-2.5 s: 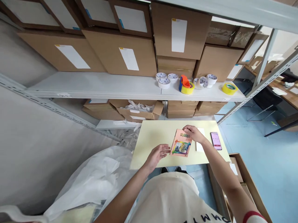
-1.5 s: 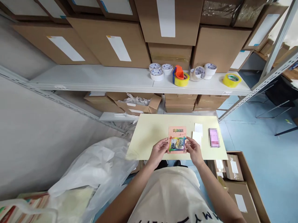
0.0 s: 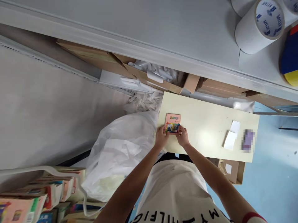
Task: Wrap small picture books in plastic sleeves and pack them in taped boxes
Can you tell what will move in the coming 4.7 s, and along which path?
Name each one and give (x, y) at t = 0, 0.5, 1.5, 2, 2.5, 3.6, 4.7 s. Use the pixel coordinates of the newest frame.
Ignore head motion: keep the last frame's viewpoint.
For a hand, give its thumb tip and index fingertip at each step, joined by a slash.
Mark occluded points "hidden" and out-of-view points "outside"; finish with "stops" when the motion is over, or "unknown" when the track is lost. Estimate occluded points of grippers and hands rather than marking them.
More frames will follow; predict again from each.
small pink picture book: (172, 123) (172, 112) stops
orange and blue tape dispenser with yellow tape: (291, 57) (291, 57) (291, 57) (291, 57) outside (218, 129) (220, 131)
left hand: (167, 131)/(167, 125) (166, 122)/(166, 114) (172, 127)/(171, 121) (258, 97)/(256, 85) outside (217, 136)/(212, 129) (173, 180)/(169, 173)
right hand: (177, 133)/(178, 124) (175, 124)/(176, 114) (193, 138)/(195, 132) outside unknown

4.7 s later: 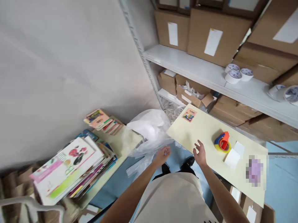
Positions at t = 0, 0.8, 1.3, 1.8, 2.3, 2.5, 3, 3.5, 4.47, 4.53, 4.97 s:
translucent white plastic sleeve: hidden (149, 127) (149, 127) (146, 123) (174, 124) (183, 136) (187, 134) (180, 136) stops
left hand: (172, 152)/(170, 149) (148, 140)/(149, 136) (151, 134)/(153, 128) (146, 139)/(146, 136) (145, 121)/(147, 115) (154, 127)/(162, 123) (173, 116)/(171, 115) (185, 135)/(186, 126) (182, 140)/(182, 129) (182, 139)/(182, 128) (184, 122)/(182, 116)
right hand: (194, 148)/(197, 140) (160, 123)/(162, 124) (153, 114)/(155, 119) (137, 111)/(136, 111) (195, 127)/(196, 125) (213, 146)/(214, 144) (215, 151)/(215, 149) (205, 151)/(205, 147) (199, 150)/(205, 143) (199, 149)/(205, 142) (190, 130)/(195, 126)

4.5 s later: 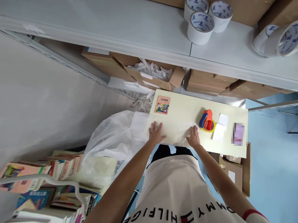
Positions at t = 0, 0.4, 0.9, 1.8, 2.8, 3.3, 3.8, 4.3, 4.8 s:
small pink picture book: (162, 105) (162, 105) (164, 105) (183, 131) (184, 131) (192, 132) (191, 134) (190, 131) (184, 128)
left hand: (165, 136)/(161, 124) (160, 118)/(156, 110) (160, 110)/(161, 108) (177, 137)/(179, 132) (180, 144)/(184, 133) (194, 144)/(195, 137) (195, 138)/(199, 140) (192, 143)/(193, 137) (186, 133)/(188, 132)
right hand: (187, 137)/(191, 127) (170, 124)/(175, 116) (165, 114)/(168, 110) (187, 138)/(187, 137) unknown

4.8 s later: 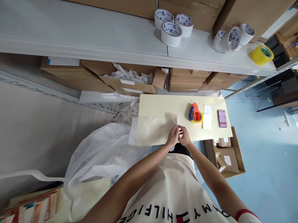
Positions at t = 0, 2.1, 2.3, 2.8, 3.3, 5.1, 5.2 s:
small pink picture book: (176, 123) (172, 124) (172, 125) (165, 124) (163, 125) (147, 104) (147, 104)
translucent white plastic sleeve: (156, 131) (165, 128) (165, 128) (163, 125) (164, 127) (148, 106) (147, 105)
left hand: (179, 128)/(180, 127) (169, 130)/(168, 129) (171, 132)/(170, 129) (165, 128)/(168, 129) unknown
right hand: (177, 134)/(177, 125) (175, 134)/(179, 127) (175, 135)/(177, 129) (170, 137)/(170, 129) (169, 136)/(170, 129) (152, 118)/(158, 110) (153, 119)/(158, 111)

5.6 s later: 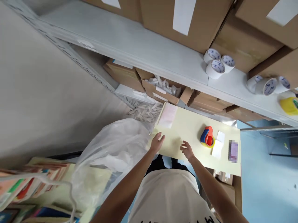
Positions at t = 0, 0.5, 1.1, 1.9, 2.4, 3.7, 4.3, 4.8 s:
small brown cardboard box with white labels: hidden hidden hidden hidden hidden outside (189, 171) (189, 154)
right hand: (180, 147)/(182, 142) (184, 160)/(182, 156) (141, 204)/(142, 194) outside unknown

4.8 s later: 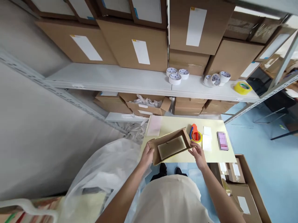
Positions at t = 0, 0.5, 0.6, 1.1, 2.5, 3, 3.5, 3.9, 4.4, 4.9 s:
orange and blue tape dispenser with yellow tape: (195, 134) (195, 134) (195, 134) (195, 134) (195, 134) (195, 134) (195, 133) (194, 129) (183, 136) (182, 138)
small brown cardboard box with white labels: (171, 146) (172, 137) (172, 136) (172, 140) (170, 144) (172, 141) (174, 140) (173, 140) (169, 144) (167, 147)
left hand: (155, 148)/(155, 140) (164, 129)/(160, 124) (160, 133)/(160, 128) (159, 144)/(161, 143) (163, 149)/(163, 137) (175, 149)/(177, 138) (177, 148)/(176, 137) (175, 149)/(177, 138) (173, 143)/(175, 138) (172, 134)/(172, 137)
right hand: (193, 147)/(190, 144) (188, 146)/(189, 142) (185, 150)/(187, 141) (182, 151)/(183, 147) unknown

